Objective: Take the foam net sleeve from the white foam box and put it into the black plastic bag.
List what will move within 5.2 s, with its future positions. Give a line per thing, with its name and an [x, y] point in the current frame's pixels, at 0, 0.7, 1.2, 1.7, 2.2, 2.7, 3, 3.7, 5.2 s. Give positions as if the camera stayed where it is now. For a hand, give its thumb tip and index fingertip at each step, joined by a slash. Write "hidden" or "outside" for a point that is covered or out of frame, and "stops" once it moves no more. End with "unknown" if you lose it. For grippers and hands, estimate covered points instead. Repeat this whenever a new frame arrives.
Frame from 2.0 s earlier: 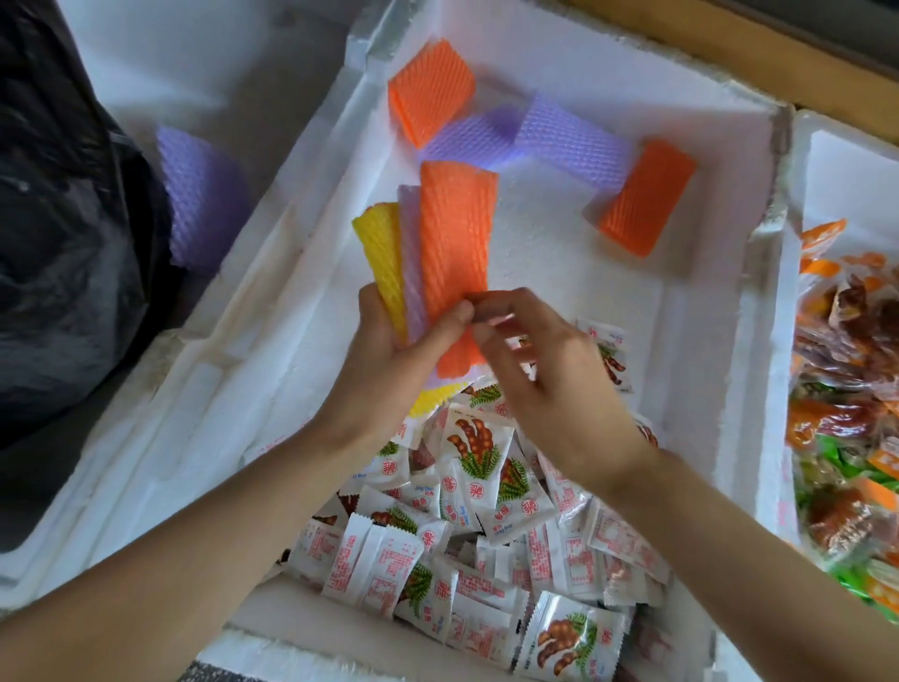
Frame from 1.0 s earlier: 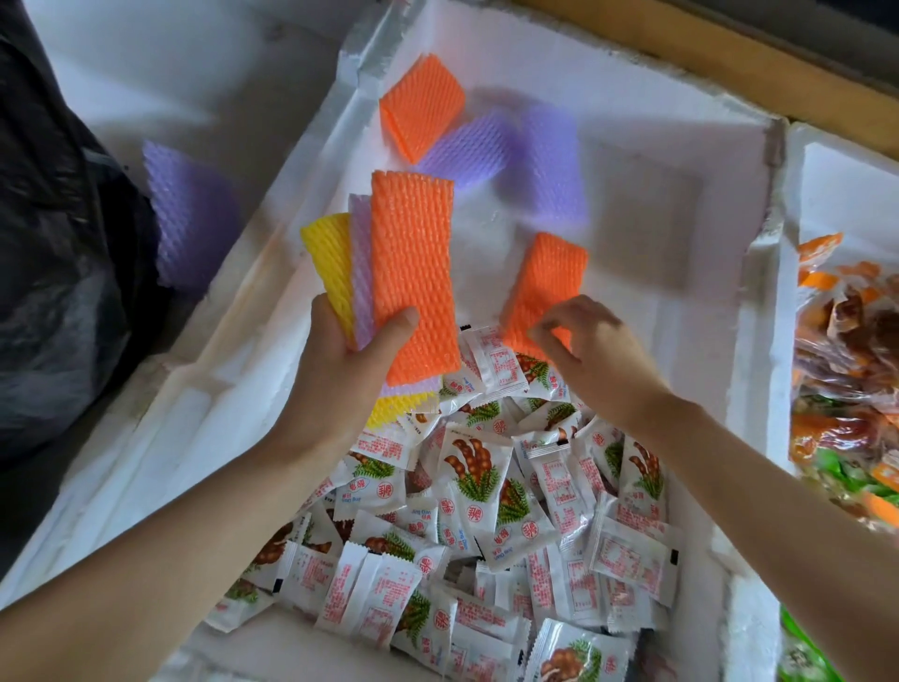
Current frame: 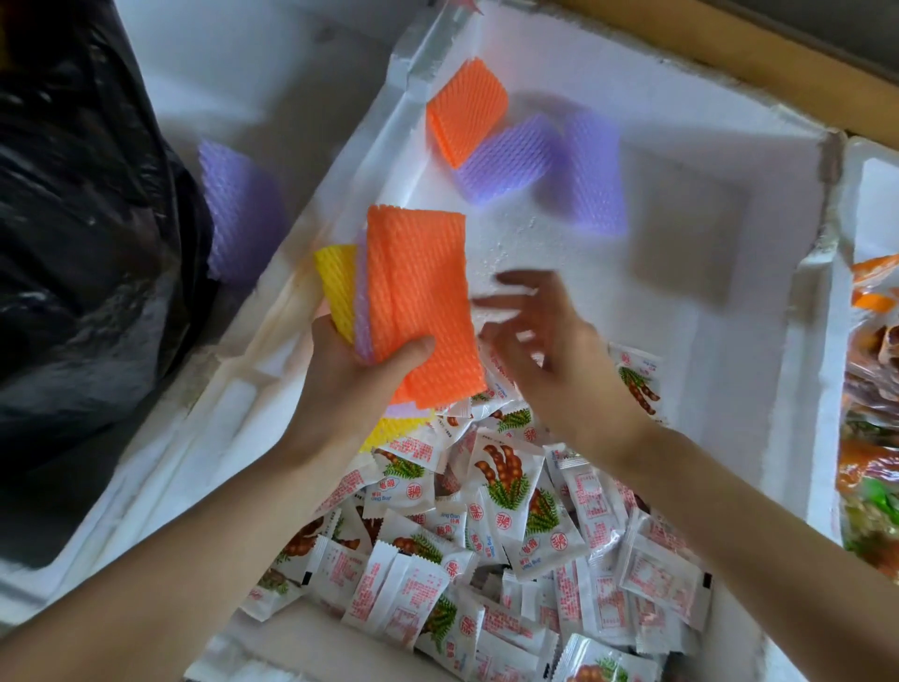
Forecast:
bunch of yellow and purple foam net sleeves: [351, 309] [352, 306] [379, 311] [347, 326] [345, 335] [366, 336] [379, 335] [373, 332] hidden
orange foam net sleeve: [428, 307] [432, 305] [425, 305] [384, 331] [380, 347] [402, 343] [410, 357] [406, 347] hidden
purple foam net sleeve: [594, 172] [592, 200] [484, 285] [445, 337] [441, 352] [439, 401] [452, 317] [468, 318] hidden
purple foam net sleeve: [508, 159] [508, 159] [508, 159] [508, 159] [519, 187] [477, 355] [463, 414] [465, 405] hidden
orange foam net sleeve: [466, 111] [466, 111] [466, 111] [466, 111] [466, 111] [466, 111] [466, 111] [468, 183] hidden
left hand: [437, 340]/[384, 307] [432, 339]/[391, 303] [466, 312]/[406, 309] [426, 355]/[393, 327] [430, 366]/[385, 343] [446, 359]/[390, 343] [485, 406]/[383, 335] [455, 382]/[381, 342] unknown
right hand: [489, 324]/[488, 286] [559, 258]/[575, 222] [468, 371]/[453, 302] [499, 241]/[520, 177] [500, 224]/[508, 197] [478, 306]/[488, 285] [464, 373]/[464, 341] [473, 235]/[477, 213] unknown

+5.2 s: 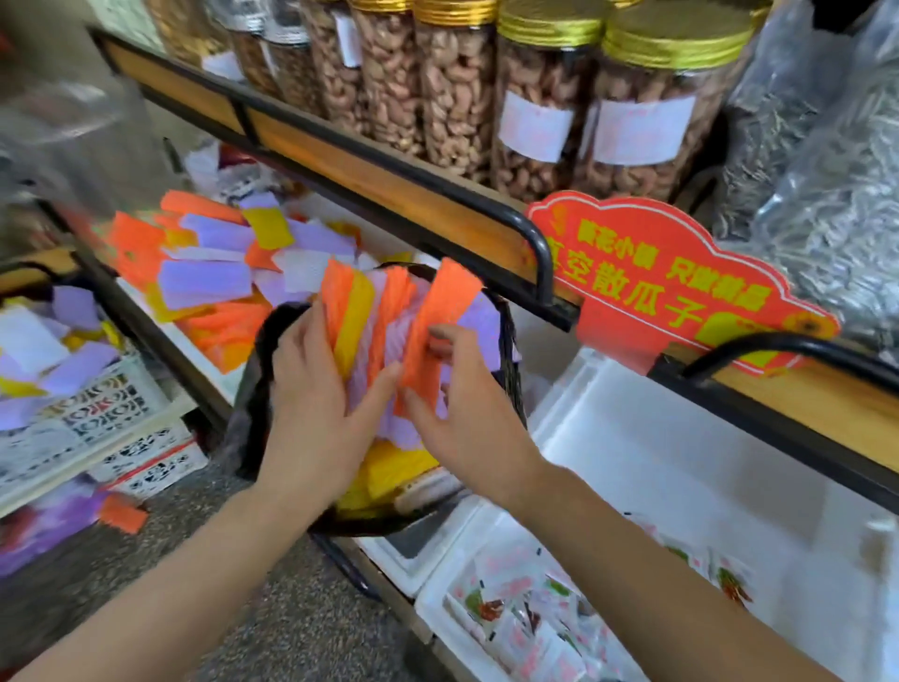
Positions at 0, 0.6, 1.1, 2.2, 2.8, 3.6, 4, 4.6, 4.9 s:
orange foam net sleeve: [435, 326] [412, 346] [393, 331] outside outside hidden hidden hidden hidden
black plastic bag: [377, 408] [389, 417] [398, 416] outside outside outside [687, 673] outside outside
left hand: [399, 360]/[330, 295] [400, 379]/[334, 302] [385, 356]/[351, 308] outside/[801, 611] [606, 633]/[576, 538] [701, 504]/[733, 546] [761, 601]/[769, 605] [571, 475]/[569, 480] [386, 401]/[399, 388]
right hand: [399, 388]/[425, 330] [478, 378]/[478, 328] [492, 298]/[493, 326] outside outside/[739, 657] outside/[692, 615] [761, 606]/[723, 559] [680, 438]/[655, 417] [498, 405]/[517, 385]

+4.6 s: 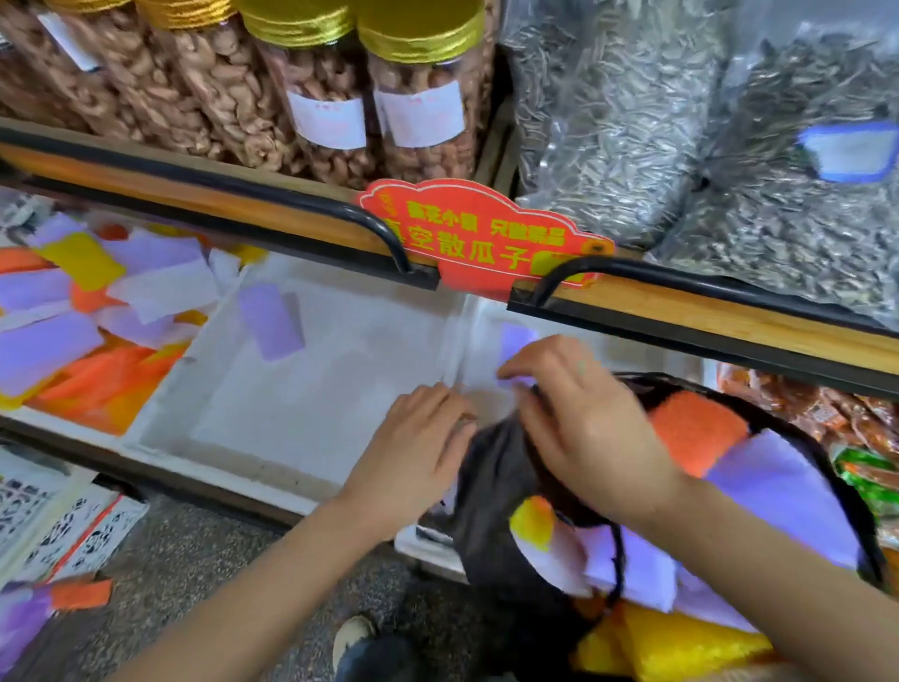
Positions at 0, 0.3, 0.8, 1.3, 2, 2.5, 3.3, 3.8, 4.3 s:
black plastic bag: [660, 534] [660, 534] [660, 534] [660, 534] [660, 534] [660, 534] [660, 534] [660, 534] [611, 464]
purple foam net sleeve: [270, 319] [270, 319] [270, 319] [271, 320] [295, 381] [295, 383] [395, 284] [740, 413] [588, 506]
purple foam net sleeve: [515, 349] [515, 349] [515, 349] [501, 371] [336, 364] [318, 393] [411, 346] [722, 444] [756, 449]
left hand: [465, 421]/[467, 421] [302, 400]/[309, 383] [300, 372]/[290, 344] [297, 369]/[288, 340] [275, 398]/[264, 385] [298, 388]/[288, 394] [392, 344]/[416, 351] [660, 534]/[632, 496] [546, 435]/[557, 447]
right hand: [519, 382]/[502, 369] [401, 370]/[412, 344] [495, 382]/[516, 362] [484, 391]/[516, 379] [336, 371]/[359, 350] [321, 403]/[341, 394] [427, 369]/[446, 344] [756, 469]/[825, 450] [623, 501]/[624, 448]

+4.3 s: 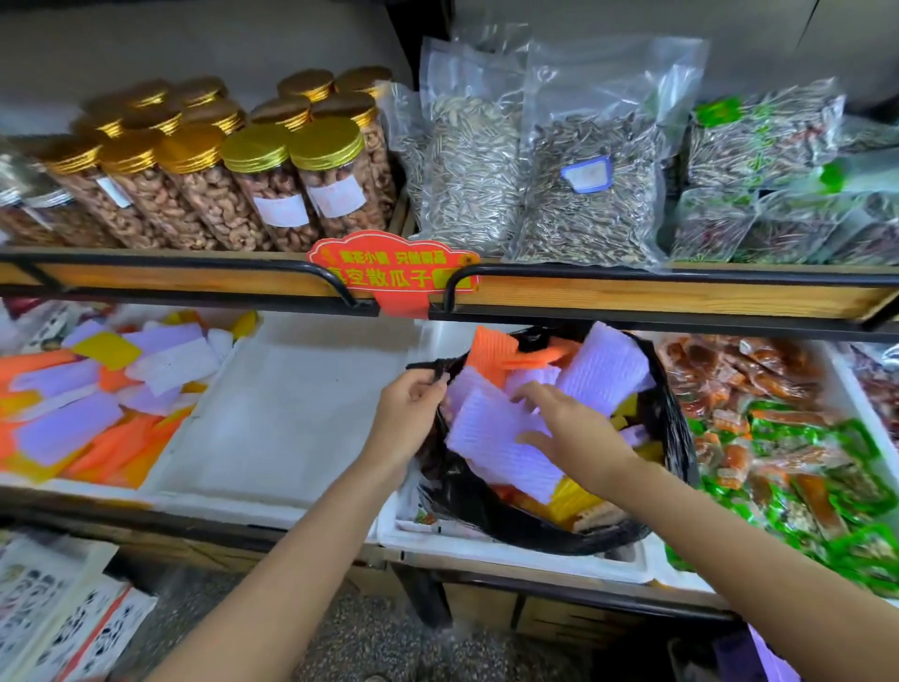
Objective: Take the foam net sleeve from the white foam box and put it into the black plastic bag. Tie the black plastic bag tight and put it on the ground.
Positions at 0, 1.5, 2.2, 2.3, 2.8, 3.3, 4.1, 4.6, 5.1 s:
black plastic bag: [555, 443] [431, 545] outside outside outside outside outside outside outside
left hand: [444, 379]/[451, 384] [374, 387]/[382, 409] outside outside outside outside outside outside outside
right hand: [515, 425]/[512, 389] [398, 407]/[408, 427] outside outside outside outside outside outside outside

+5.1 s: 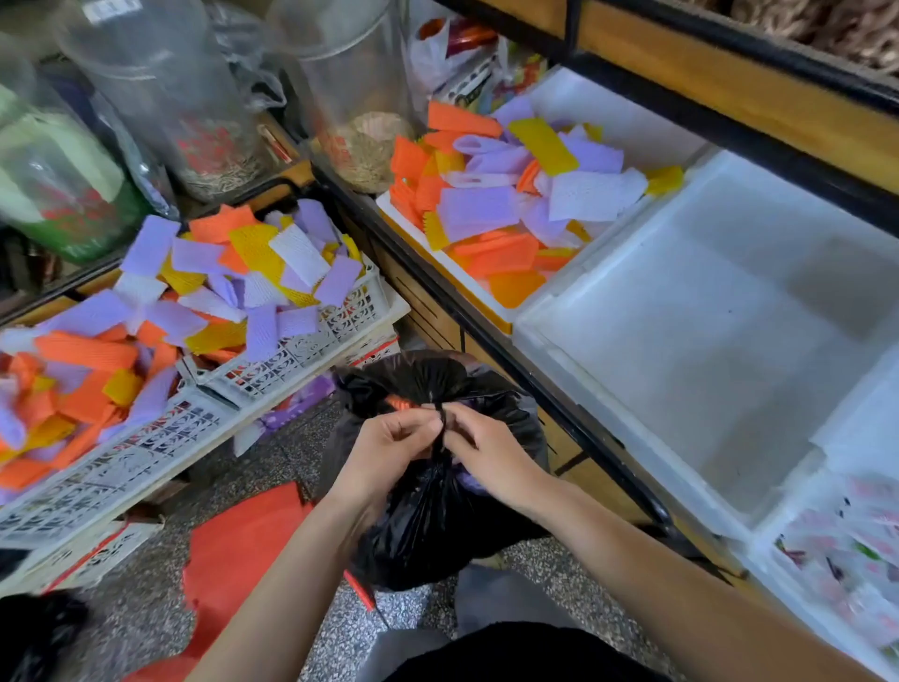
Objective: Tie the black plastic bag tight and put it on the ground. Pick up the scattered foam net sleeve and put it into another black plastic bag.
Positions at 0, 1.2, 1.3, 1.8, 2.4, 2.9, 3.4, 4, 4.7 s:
black plastic bag: [435, 471] [387, 423] [399, 421] [412, 403] stops
purple foam net sleeve: [261, 332] [261, 332] [261, 332] [262, 327] [280, 346] [328, 282] [501, 235] [589, 265] [718, 295]
purple foam net sleeve: [296, 322] [296, 322] [296, 322] [296, 322] [309, 308] [332, 306] [484, 272] [574, 307] [703, 336]
purple foam net sleeve: [478, 211] [478, 211] [478, 211] [478, 211] [478, 211] [478, 211] [478, 211] [484, 221] [481, 238]
left hand: [440, 426]/[453, 424] [330, 337]/[338, 332] [301, 337]/[304, 326] [270, 343]/[252, 330] [284, 351]/[274, 350] [344, 311]/[339, 303] [449, 234]/[450, 214] [469, 192]/[476, 176] [676, 362]/[686, 351]
right hand: [439, 434]/[426, 406] [361, 353]/[362, 351] [363, 352]/[365, 349] [319, 333]/[339, 326] [325, 324]/[331, 315] [346, 321]/[357, 304] [492, 276]/[501, 278] [579, 309]/[594, 311] [692, 342]/[696, 357]

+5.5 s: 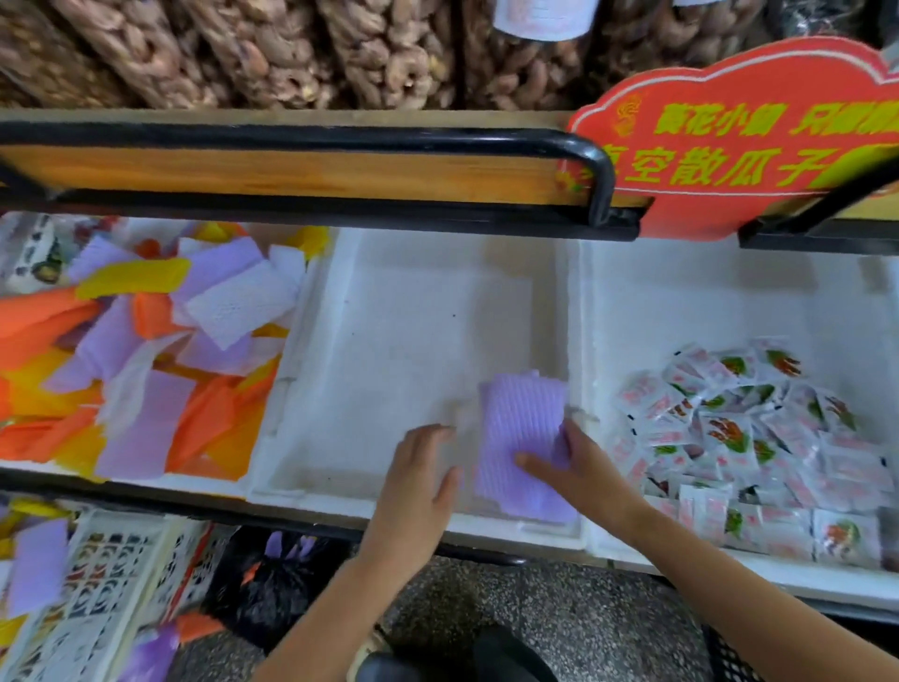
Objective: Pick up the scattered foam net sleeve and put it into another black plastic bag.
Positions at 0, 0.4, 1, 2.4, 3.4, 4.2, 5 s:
purple foam net sleeve: [506, 387] [323, 341] hidden hidden hidden hidden hidden
purple foam net sleeve: [524, 447] [338, 397] [200, 410] [128, 626] [217, 672] [253, 646] [213, 593]
purple foam net sleeve: [145, 429] [153, 389] [152, 429] outside outside outside [236, 615]
white foam net sleeve: [135, 380] [135, 380] [156, 367] [188, 656] [223, 681] [247, 656] [212, 606]
left hand: [443, 461]/[440, 424] [166, 409]/[109, 358] [89, 368]/[85, 354] outside outside outside [196, 648]/[184, 644]
right hand: [506, 453]/[541, 449] [327, 406]/[364, 389] [197, 419]/[237, 398] [105, 677]/[147, 605] outside/[221, 645] [252, 650]/[241, 619] [222, 615]/[230, 585]

